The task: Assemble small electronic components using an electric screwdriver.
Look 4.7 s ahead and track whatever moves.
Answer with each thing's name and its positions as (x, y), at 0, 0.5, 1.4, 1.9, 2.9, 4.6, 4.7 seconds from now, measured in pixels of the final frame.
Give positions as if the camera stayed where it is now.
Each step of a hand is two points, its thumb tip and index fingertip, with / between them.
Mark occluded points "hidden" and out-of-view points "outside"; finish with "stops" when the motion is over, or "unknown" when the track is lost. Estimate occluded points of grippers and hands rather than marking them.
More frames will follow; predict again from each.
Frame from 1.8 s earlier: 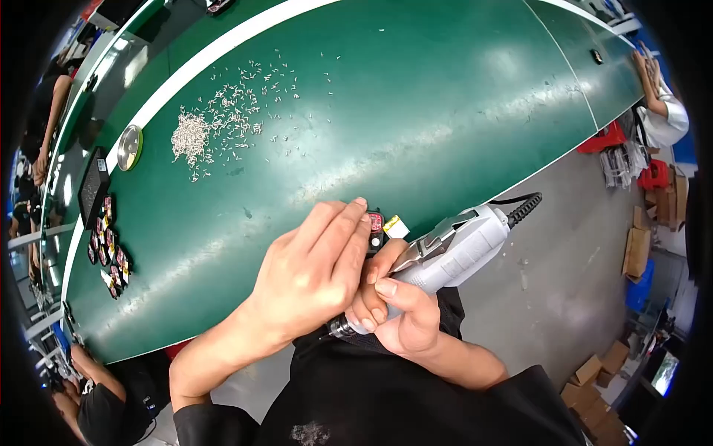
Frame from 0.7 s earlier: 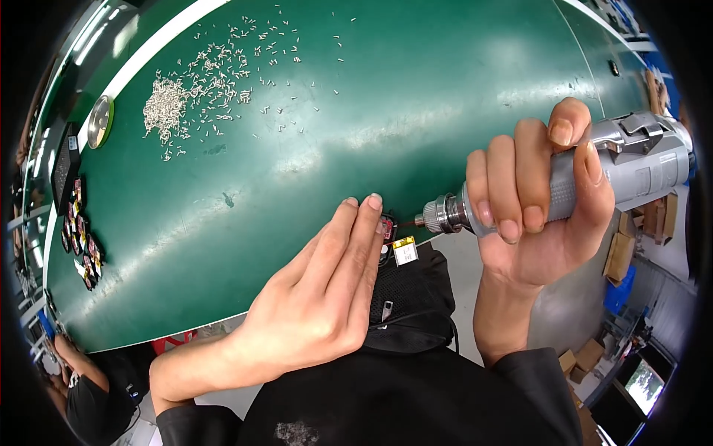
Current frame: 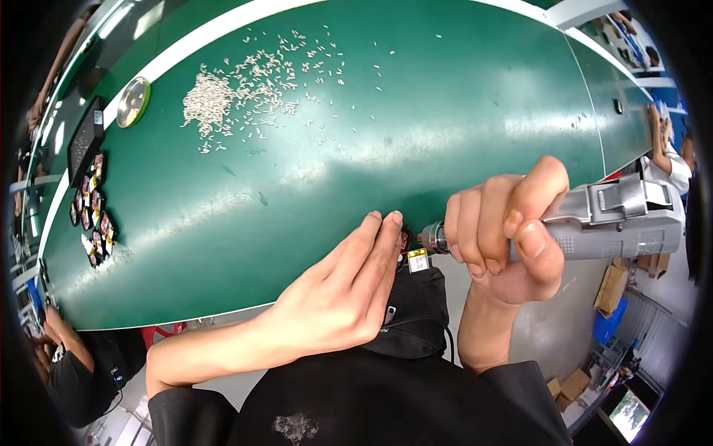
grey electric screwdriver: (551, 229) (564, 267) (528, 204) (532, 207) (562, 274) (508, 214) (509, 216)
small black component with battery: (403, 242) (403, 243) (109, 194) stops
small black component with battery: outside outside outside outside outside (138, 37) (139, 38)
left hand: (359, 279)/(383, 238) (363, 268)/(387, 233) (176, 135)/(176, 124) (163, 164)/(157, 166) (372, 296)/(395, 303) (141, 46)/(138, 27) (140, 46)/(138, 26)
right hand: (529, 227)/(524, 221) (509, 329)/(505, 302) (543, 190)/(534, 192) (543, 190)/(534, 192) (608, 265)/(595, 255) (509, 201)/(498, 199) (509, 202)/(499, 200)

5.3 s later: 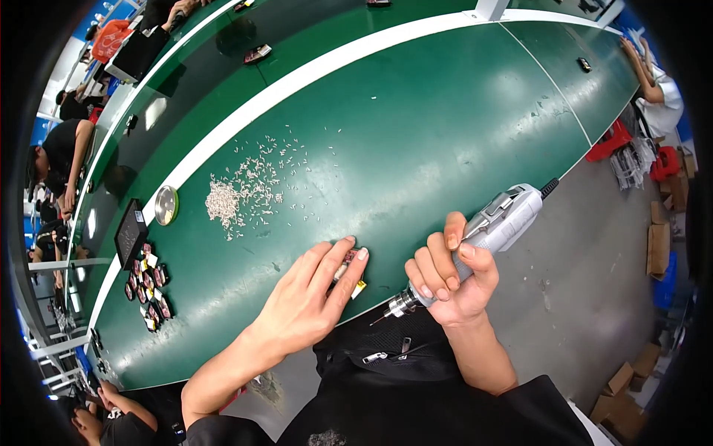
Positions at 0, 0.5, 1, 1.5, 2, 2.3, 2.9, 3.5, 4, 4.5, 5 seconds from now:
grey electric screwdriver: (470, 251) (452, 290) (438, 293) (494, 264) (451, 235) (438, 249) (478, 238) (480, 215) (481, 217) (478, 216) (474, 217)
small black component with battery: (350, 268) (365, 280) (379, 281) (378, 285) (381, 282) (383, 287) (374, 296) (170, 305) stops
tiny silver screw: (372, 323) (360, 367) (370, 336) (381, 299) hidden hidden hidden hidden hidden hidden hidden
left hand: (334, 285)/(360, 251) (348, 293)/(358, 267) (361, 300)/(372, 276) (358, 313)/(367, 283) (357, 310)/(371, 283) (360, 313)/(369, 284) (354, 315)/(362, 287) (213, 243)/(202, 227) (216, 227)/(213, 227) (219, 236)/(217, 224) (219, 222)/(214, 220)
right hand: (468, 245)/(456, 245) (430, 307)/(421, 304) (405, 304)/(398, 298) (527, 254)/(507, 249) (463, 216)/(446, 217) (421, 256)/(422, 246) (461, 266)/(452, 249) (471, 217)/(462, 219) (467, 226)/(458, 228) (465, 221)/(455, 224) (471, 206)/(465, 209)

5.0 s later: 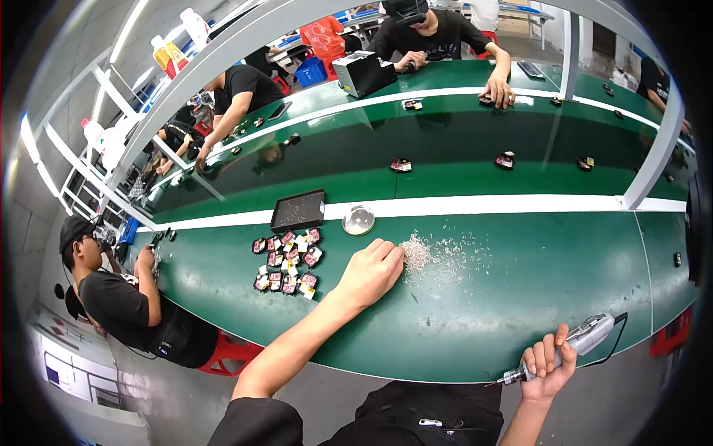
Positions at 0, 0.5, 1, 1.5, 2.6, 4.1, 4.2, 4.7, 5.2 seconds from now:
grey electric screwdriver: (563, 349) (572, 353) (567, 354) (556, 375) (562, 369) (542, 385) (538, 388) (519, 387) (568, 375)
small black component with battery: (401, 166) (401, 166) (401, 166) (401, 166) (401, 166) (491, 358) (494, 356) stops
tiny silver screw: hidden hidden (442, 355) (461, 397) (478, 381) (461, 400) (457, 404) hidden hidden
left hand: (399, 260)/(398, 256) (410, 263)/(407, 260) (436, 355)/(444, 356) (459, 394)/(465, 394) (441, 365)/(445, 346) (454, 364)/(483, 349) (456, 364)/(485, 350) (464, 369)/(480, 357) (457, 383)/(479, 363)
right hand: (565, 340)/(561, 342) (575, 340)/(571, 343) (575, 345)/(569, 344) (584, 362)/(576, 358) (585, 354)/(579, 352) (535, 382)/(529, 381) (530, 386)/(525, 385) (499, 384)/(496, 382) (571, 373)/(563, 369)

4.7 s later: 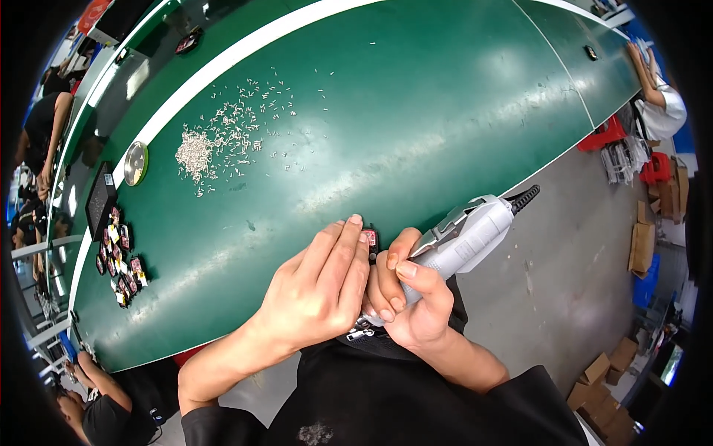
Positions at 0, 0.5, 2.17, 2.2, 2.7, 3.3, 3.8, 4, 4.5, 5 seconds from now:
grey electric screwdriver: (446, 254) (529, 224) (494, 169) (492, 165) (480, 178) (482, 179) (484, 170) stops
small black component with battery: (370, 241) (375, 247) (181, 259) (160, 256) hidden hidden hidden hidden hidden hidden
pile of small black components: (119, 258) (119, 258) (119, 258) (119, 258) (116, 267) (108, 288) (97, 308) stops
left hand: (347, 260)/(356, 233) (352, 282)/(362, 242) (204, 282)/(207, 251) (178, 276)/(174, 247) (150, 233)/(118, 211) (119, 263)/(103, 248) (98, 249)/(90, 239) (170, 197)/(161, 181) (183, 181)/(181, 173) (174, 196)/(173, 186)
right hand: (409, 263)/(403, 262) (535, 220)/(514, 215) (498, 180)/(487, 174) (493, 169)/(482, 166) (469, 171)/(464, 170) (477, 171)/(472, 170) (476, 174)/(466, 173) stops

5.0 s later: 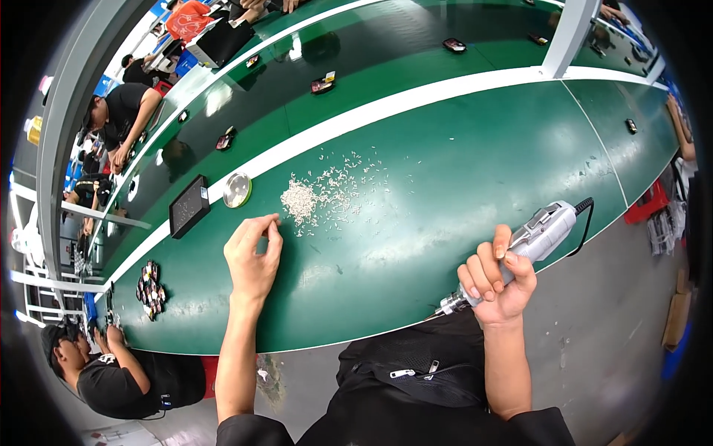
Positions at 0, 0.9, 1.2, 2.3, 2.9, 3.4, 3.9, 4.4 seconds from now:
grey electric screwdriver: (518, 251) (512, 306) (512, 306) (534, 281) (522, 260) (531, 265) (525, 275) (488, 311)
small black component with battery: (225, 139) (225, 139) (225, 139) (225, 139) (225, 139) (190, 158) (345, 239) (402, 280)
tiny silver screw: hidden (393, 339) (392, 338) hidden hidden hidden (428, 332) (388, 369)
left hand: (274, 226)/(276, 218) (386, 335)/(393, 332) (388, 340)/(401, 338) (369, 300)/(364, 269) (221, 234)/(201, 214) (200, 169)/(192, 161) (346, 272)/(345, 242) (395, 293)/(403, 270)
right hand: (511, 254)/(504, 255) (550, 295)/(538, 286) (550, 290)/(538, 285) (549, 260)/(542, 261) (533, 237)/(528, 240) (538, 243)/(533, 244) (537, 261)/(530, 262) (482, 311)/(473, 313)

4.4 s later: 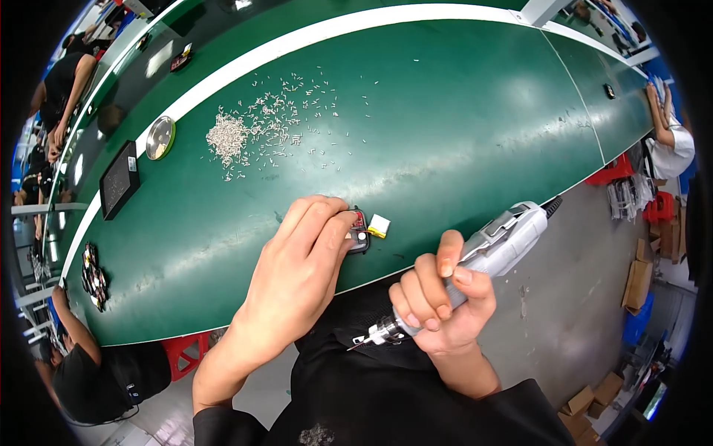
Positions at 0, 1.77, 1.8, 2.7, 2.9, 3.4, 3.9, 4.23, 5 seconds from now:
grey electric screwdriver: (470, 268) (486, 194) (485, 193) (500, 227) (556, 217) (509, 196) (511, 203) (506, 204) (499, 244)
small black component with battery: (356, 231) (391, 251) (392, 251) (390, 248) (324, 252) (105, 247) stops
left hand: (346, 246)/(355, 217) (352, 281)/(367, 249) (353, 280)/(367, 248) (356, 279)/(370, 243) (298, 276)/(300, 244) (200, 177)/(192, 157) (196, 162)/(190, 164) (240, 221)/(239, 229) (336, 285)/(355, 299)
right hand: (463, 268)/(452, 271) (514, 172)/(481, 169) (512, 172)/(480, 168) (429, 283)/(434, 266) (526, 274)/(518, 261) (511, 177)/(504, 179) (518, 185)/(511, 188) (511, 187)/(505, 188) (536, 216)/(522, 213)

